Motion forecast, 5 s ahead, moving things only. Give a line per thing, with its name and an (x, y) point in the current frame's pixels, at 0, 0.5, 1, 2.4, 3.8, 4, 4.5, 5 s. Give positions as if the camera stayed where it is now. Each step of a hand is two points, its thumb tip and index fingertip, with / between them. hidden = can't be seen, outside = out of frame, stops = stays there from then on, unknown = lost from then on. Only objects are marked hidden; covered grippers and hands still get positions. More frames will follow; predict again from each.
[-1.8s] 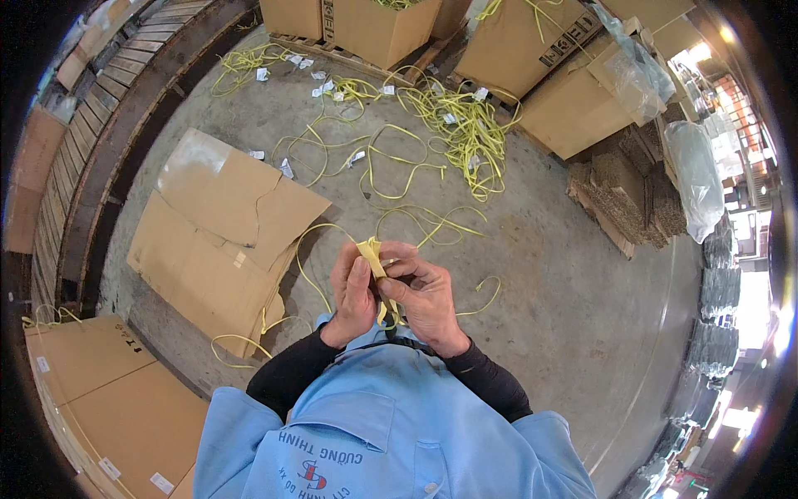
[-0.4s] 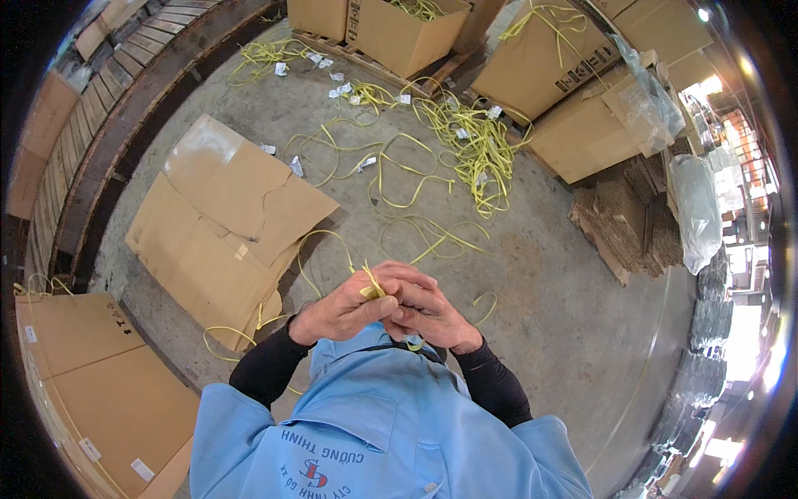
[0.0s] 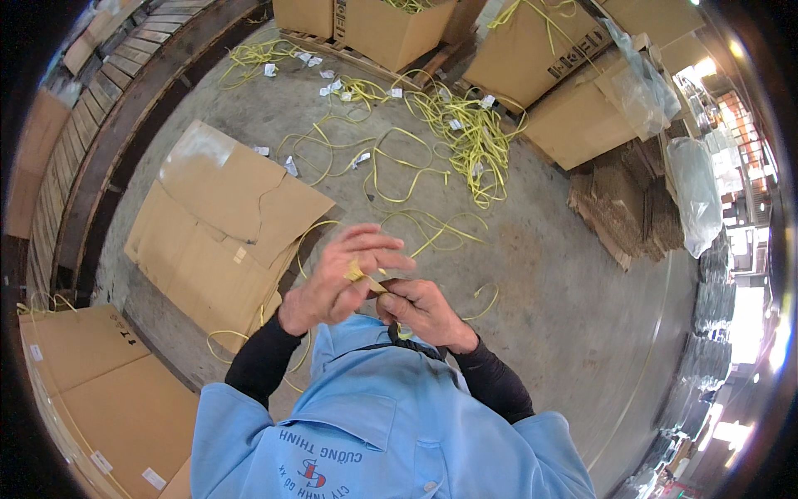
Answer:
yellow plastic packing strap: (367, 279) (390, 302) (375, 230) (380, 270) (413, 284) (415, 284) (424, 313) (425, 286)
left hand: (374, 286)/(402, 265) (368, 331)/(364, 312) (370, 238)/(387, 214) (375, 292)/(372, 286) (393, 295)/(393, 284) (390, 295)/(386, 293) (378, 330)/(370, 332) (449, 285)/(439, 301)
right hand: (382, 302)/(367, 302) (408, 278)/(385, 283) (387, 270)/(380, 247) (394, 281)/(393, 294) (432, 296)/(422, 291) (432, 294)/(428, 287) (462, 322)/(451, 310) (439, 295)/(430, 289)

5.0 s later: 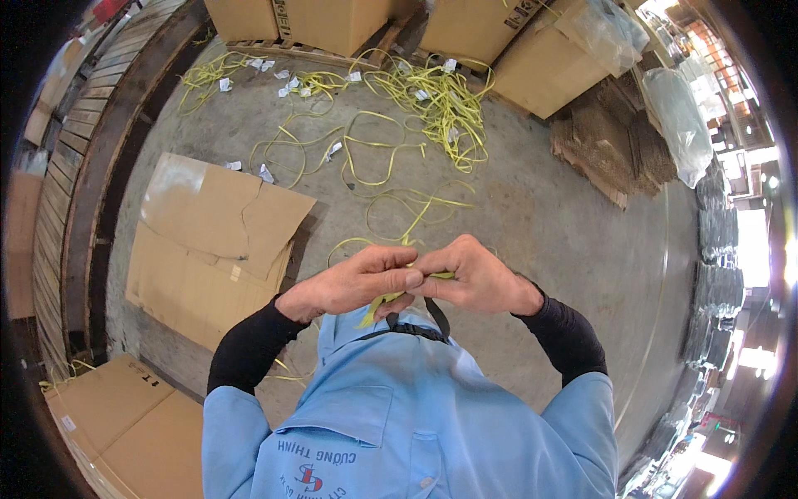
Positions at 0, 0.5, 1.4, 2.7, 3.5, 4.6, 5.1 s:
yellow plastic packing strap: (399, 281) (408, 292) (386, 388) (420, 213) (382, 169) (321, 122) (401, 125)
left hand: (422, 276)/(418, 293) (381, 301)/(368, 294) (322, 385)/(301, 394) (438, 289)/(446, 258) (283, 182)/(286, 177) (272, 189)/(269, 192) (170, 249)/(170, 244)
right hand: (415, 288)/(406, 282) (432, 293)/(425, 293) (456, 387)/(418, 384) (456, 108)/(447, 74) (508, 102)/(507, 84) (328, 154)/(316, 143) (543, 96)/(536, 89)

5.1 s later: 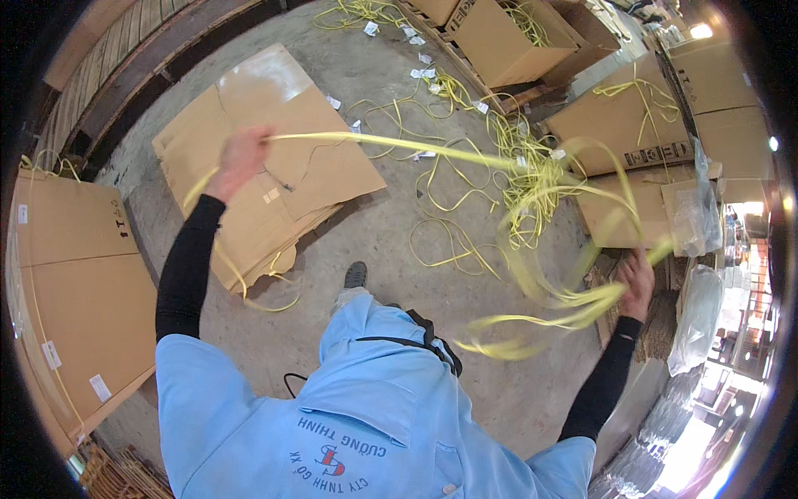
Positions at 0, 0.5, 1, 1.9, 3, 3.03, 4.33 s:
yellow plastic packing strap: (561, 218) (592, 217) (618, 172) (586, 104) outside outside hidden
left hand: (263, 141)/(267, 137) (416, 152)/(409, 148) (427, 72)/(406, 81) (536, 32)/(534, 33) (388, 140)/(385, 152) (397, 137)/(392, 149) (379, 111)/(363, 117)
right hand: (638, 256)/(634, 246) (611, 211)/(604, 202) (635, 161)/(629, 157) (571, 105)/(563, 110) outside outside (512, 120)/(514, 128)

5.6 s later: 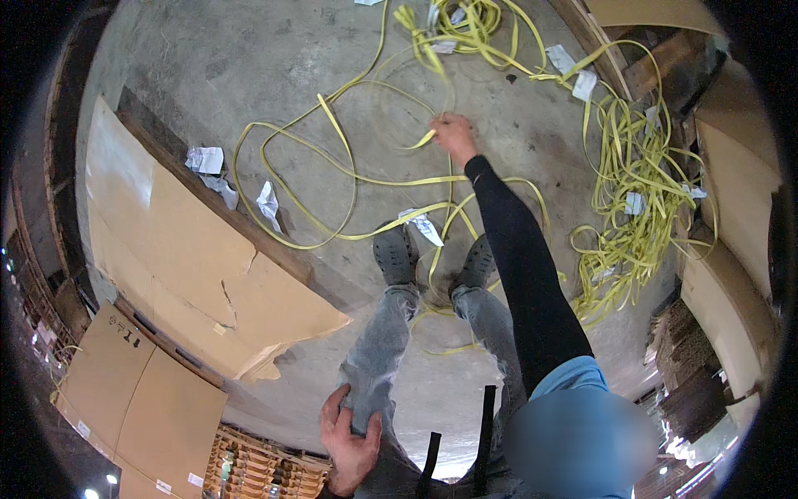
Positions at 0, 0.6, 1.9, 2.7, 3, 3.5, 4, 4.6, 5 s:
knotted yellow plastic packing strap: (461, 31) (526, 445) hidden hidden hidden hidden hidden hidden hidden
left hand: (376, 418)/(356, 410) (478, 378)/(458, 339) unknown
right hand: (431, 122)/(436, 122) outside unknown

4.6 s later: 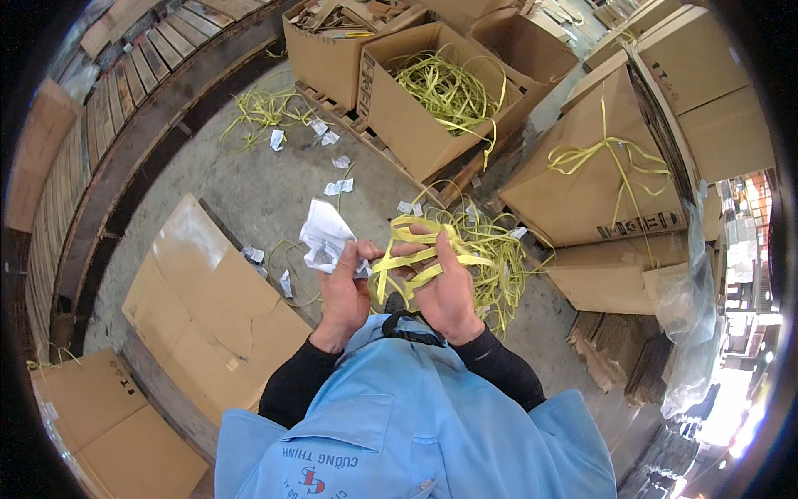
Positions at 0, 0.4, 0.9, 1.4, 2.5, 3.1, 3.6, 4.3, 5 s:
knotted yellow plastic packing strap: (418, 253) (442, 268) (518, 254) (613, 236) (435, 257) (413, 278) (405, 271) (380, 289) (394, 296)
crumpled white paper label: (328, 237) (289, 237) (253, 138) (403, 238) stops
left hand: (350, 241)/(365, 259) (262, 252)/(267, 270) (331, 222)/(310, 198) (376, 268)/(377, 261) (405, 237)/(421, 247) (365, 256)/(351, 286) (383, 251)/(360, 241) (371, 302)/(373, 279) (394, 326)/(384, 293)
right hand: (446, 235)/(413, 230) (518, 249)/(502, 257) (590, 233)/(570, 215) (759, 282)/(763, 278) (416, 277)/(426, 233) (384, 303)/(384, 246) (401, 278)/(403, 237) (393, 318)/(390, 282) (416, 307)/(405, 293)

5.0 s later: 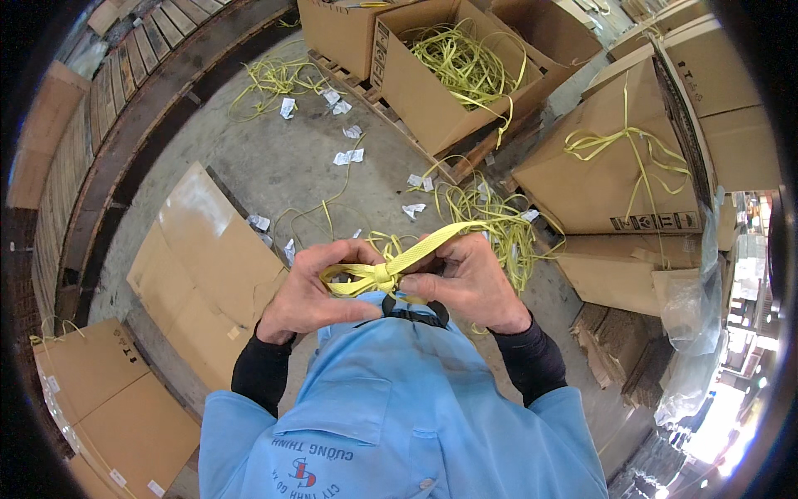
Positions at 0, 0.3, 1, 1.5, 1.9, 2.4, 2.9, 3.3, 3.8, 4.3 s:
knotted yellow plastic packing strap: (384, 273) (376, 265) (378, 274) (371, 285) (379, 267) (378, 284) (380, 289) (372, 265) (373, 279) (379, 306)
left hand: (380, 306)/(374, 269) (389, 291)/(357, 265) (380, 287)/(365, 263) (374, 305)/(367, 288) (380, 281)/(367, 276) (373, 294)/(344, 290) (371, 308)/(348, 303) (364, 261)/(352, 261) (366, 277)/(371, 277) (377, 325)/(376, 310)
right hand: (407, 286)/(397, 270) (400, 275)/(394, 260) (395, 284)/(383, 276) (387, 306)/(376, 289) (391, 285)/(386, 274) (384, 299)/(386, 289) (387, 310)/(377, 296) (392, 284)/(386, 261) (397, 298)/(388, 283) (411, 324)/(391, 305)

